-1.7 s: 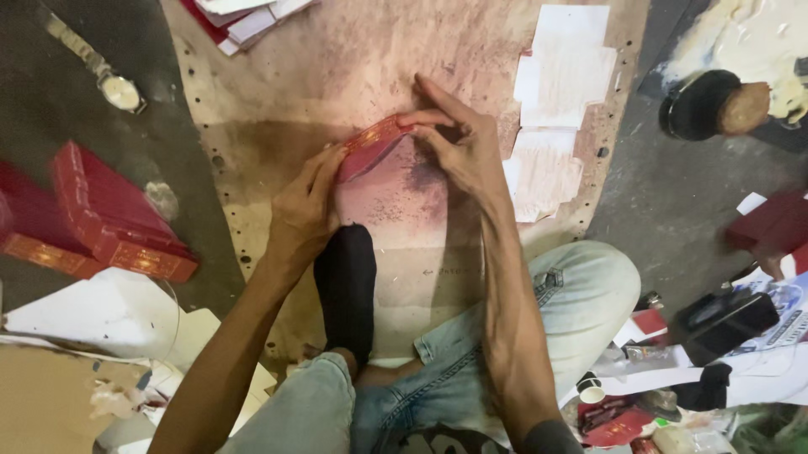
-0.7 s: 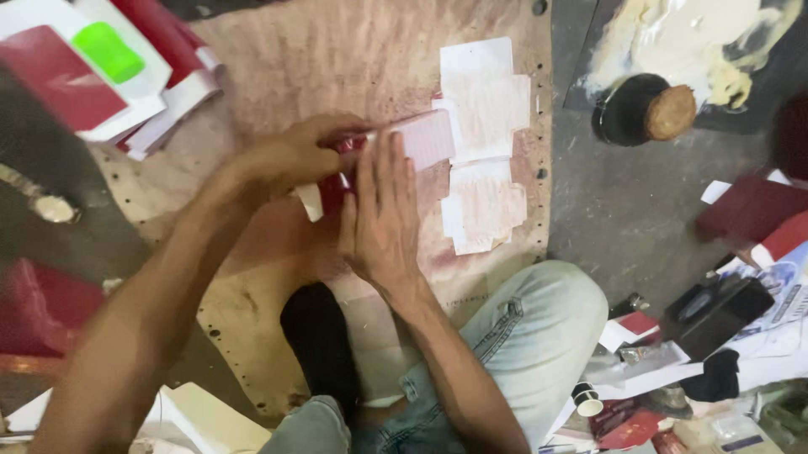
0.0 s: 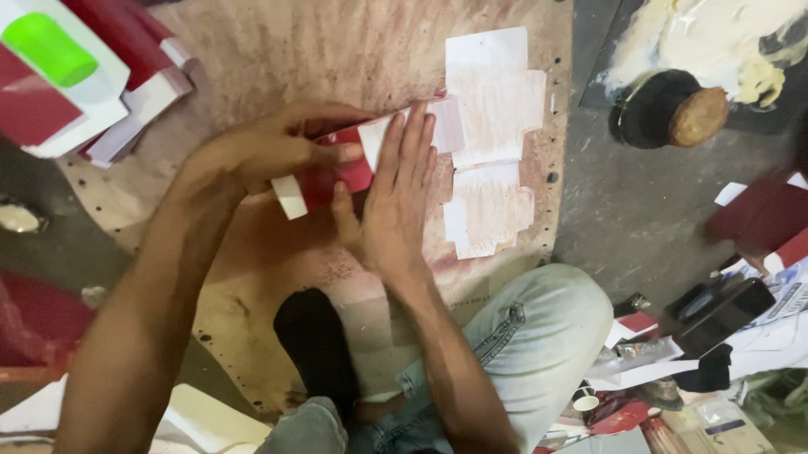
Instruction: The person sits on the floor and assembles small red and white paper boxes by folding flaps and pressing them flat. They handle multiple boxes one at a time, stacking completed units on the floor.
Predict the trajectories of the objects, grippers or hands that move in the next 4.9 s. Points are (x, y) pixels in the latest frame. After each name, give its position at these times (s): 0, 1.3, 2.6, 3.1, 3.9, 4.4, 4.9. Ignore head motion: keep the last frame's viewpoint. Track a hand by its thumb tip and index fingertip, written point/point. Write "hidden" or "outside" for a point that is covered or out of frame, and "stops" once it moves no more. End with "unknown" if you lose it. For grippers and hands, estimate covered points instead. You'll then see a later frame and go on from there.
stack of red and white box blanks: (366, 158) (377, 135) (346, 140) (342, 135) stops
black round pressing tool with wooden handle: (669, 110) (784, 131) (441, 147) (429, 111) (450, 122) (423, 91) (434, 150)
left hand: (351, 158)/(352, 116) (352, 177)/(361, 145) (358, 160)/(300, 63) (357, 157)/(300, 61) (362, 157)/(313, 62) (364, 160)/(311, 66) (356, 159)/(338, 115)
right hand: (333, 171)/(407, 85) outside (392, 152)/(436, 96) (395, 113)/(433, 57) (412, 138)/(443, 88) (381, 84)/(435, 18) (405, 135)/(472, 92)

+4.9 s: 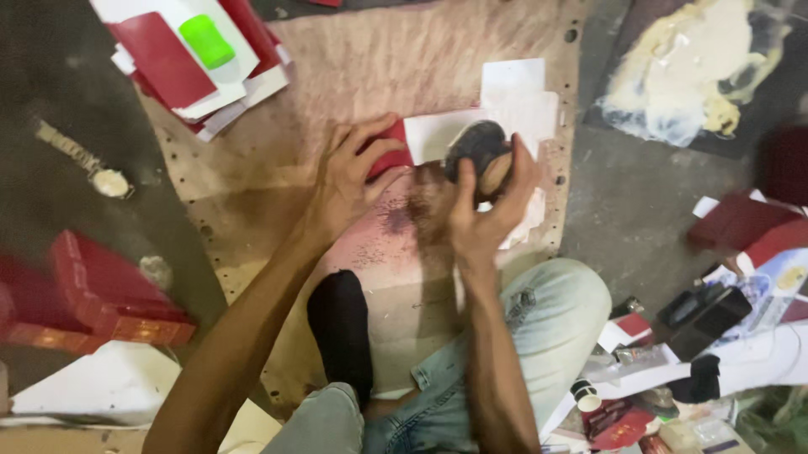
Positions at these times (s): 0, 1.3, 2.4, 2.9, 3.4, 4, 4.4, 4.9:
stack of red and white box blanks: (410, 141) (669, 134) hidden outside stops
stack of red and white box blanks: hidden (425, 146) outside outside stops
black round pressing tool with wooden handle: (484, 159) (564, 86) stops
stack of red and white box blanks with side flaps: (162, 57) (162, 57) (162, 57) (179, 45) (95, 91) (380, 238) (377, 251) (373, 252)
left hand: (414, 165)/(409, 126) (418, 162)/(429, 119) outside (188, 9)/outside (99, 68)/(41, 50) (361, 248)/(378, 229) (377, 248)/(378, 208) (364, 243)/(355, 210)
right hand: (467, 142)/(527, 109) (668, 158)/(675, 166) unknown

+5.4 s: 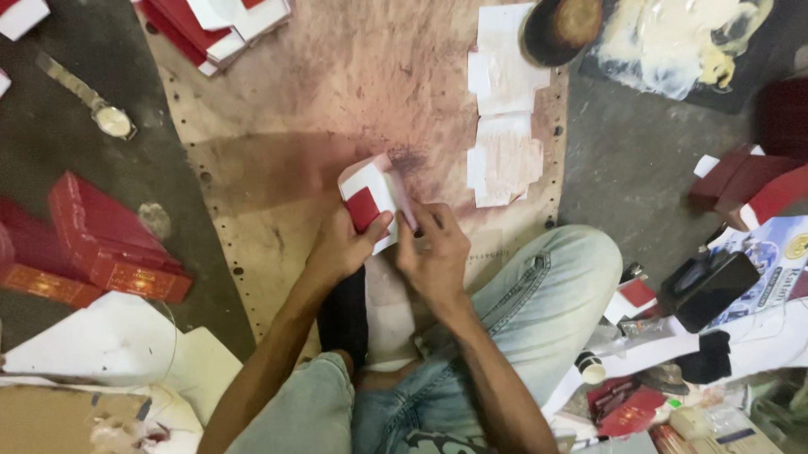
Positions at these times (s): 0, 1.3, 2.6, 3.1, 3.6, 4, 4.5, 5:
black round pressing tool with wooden handle: (561, 28) (561, 28) (561, 28) (635, 61) (696, 88) (465, 182) (445, 185) (492, 173)
stack of red and white box blanks with side flaps: (375, 202) (425, 195) (411, 168) (411, 186) (413, 180) (422, 171) (416, 172) (419, 180)
left hand: (386, 218)/(381, 207) (411, 205)/(404, 192) (385, 224)/(418, 203) (393, 235)/(412, 197) (416, 212)/(420, 195) (424, 209)/(406, 142) (415, 207)/(403, 143) (396, 210)/(437, 184)
right hand: (409, 211)/(417, 207) (427, 197)/(474, 183) (406, 169)/(452, 111) unknown

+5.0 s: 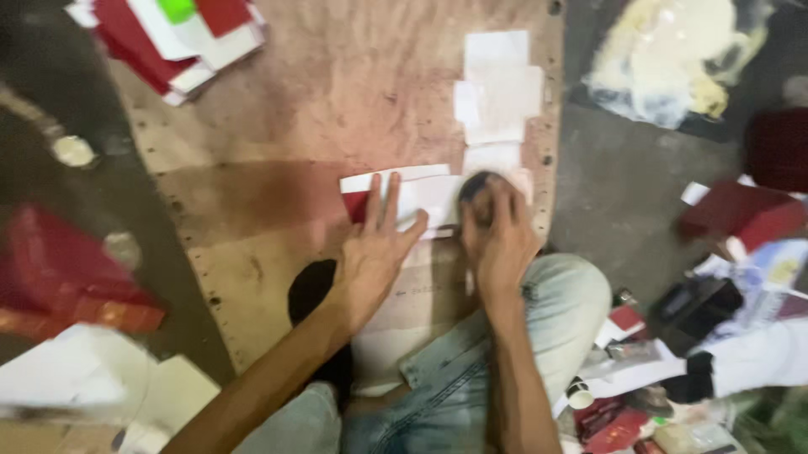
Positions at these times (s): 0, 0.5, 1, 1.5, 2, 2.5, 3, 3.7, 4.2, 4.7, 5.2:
black round pressing tool with wooden handle: (481, 199) (504, 227) (426, 172) (459, 211) (523, 214) (496, 204) (448, 226) (668, 112) stops
stack of red and white box blanks with side flaps: (407, 202) (412, 202) (395, 204) (401, 199) (407, 199) (403, 199) (403, 199) (417, 206) (424, 202) (424, 204) (418, 205)
left hand: (382, 237)/(425, 211) (383, 241)/(409, 191) (396, 236)/(383, 169) (403, 236)/(423, 196) (381, 237)/(422, 210) (382, 237)/(421, 203) (404, 240)/(383, 166) (392, 214)/(404, 179) (402, 211)/(421, 156) (406, 186)/(423, 158) (385, 200)/(402, 171)
right hand: (468, 199)/(491, 175) (483, 228)/(504, 201) (414, 192)/(445, 163) (447, 204)/(470, 179) (490, 206)/(529, 190) (473, 191)/(520, 172) (431, 221)/(467, 197) (523, 194)/(532, 147) (417, 264)/(442, 219) (423, 261)/(465, 225) (427, 282)/(457, 246)

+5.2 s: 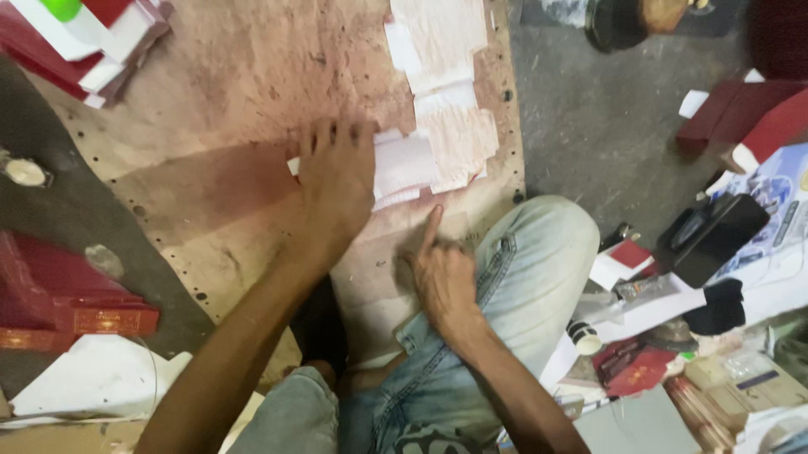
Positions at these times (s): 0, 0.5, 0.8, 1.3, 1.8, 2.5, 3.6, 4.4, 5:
stack of red and white box blanks with side flaps: (385, 168) (320, 262) (314, 235) (284, 217) (313, 220) (307, 221) (320, 232) (280, 220) (309, 239)
left hand: (350, 169)/(362, 135) (287, 271)/(301, 220) (300, 276)/(299, 250) (293, 265)/(279, 235) (297, 246)/(283, 222) (297, 250)/(282, 223) (298, 249)/(277, 221) (277, 247)/(262, 220) (295, 254)/(278, 225)
right hand: (412, 247)/(438, 206) (356, 265)/(355, 250) (341, 246)/(352, 232) (348, 238)/(351, 223) (359, 225)/(350, 214) (339, 237)/(337, 222) (348, 234)/(348, 219) (350, 233)/(346, 214) (340, 239)/(339, 220)

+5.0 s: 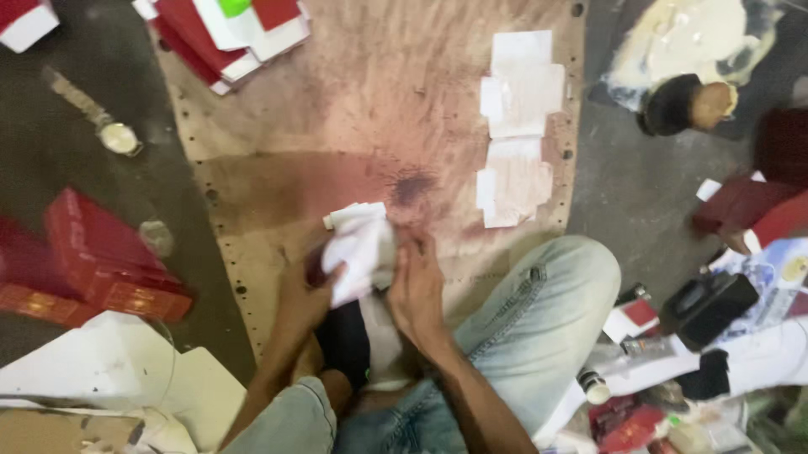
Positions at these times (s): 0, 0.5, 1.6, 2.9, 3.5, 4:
stack of red and white box blanks with side flaps: (355, 252) (350, 246) (352, 248) (336, 233) (333, 236) (323, 237)
left hand: (338, 265)/(326, 235) (335, 260)/(327, 241) (329, 257)/(326, 242) (326, 254)/(314, 233) (302, 248)/(290, 233) (289, 252)/(270, 221)
right hand: (388, 257)/(386, 240) (388, 256)/(380, 235) (382, 255)/(383, 235) (383, 261)/(382, 237) (385, 277)/(387, 260) (405, 232)/(414, 205)

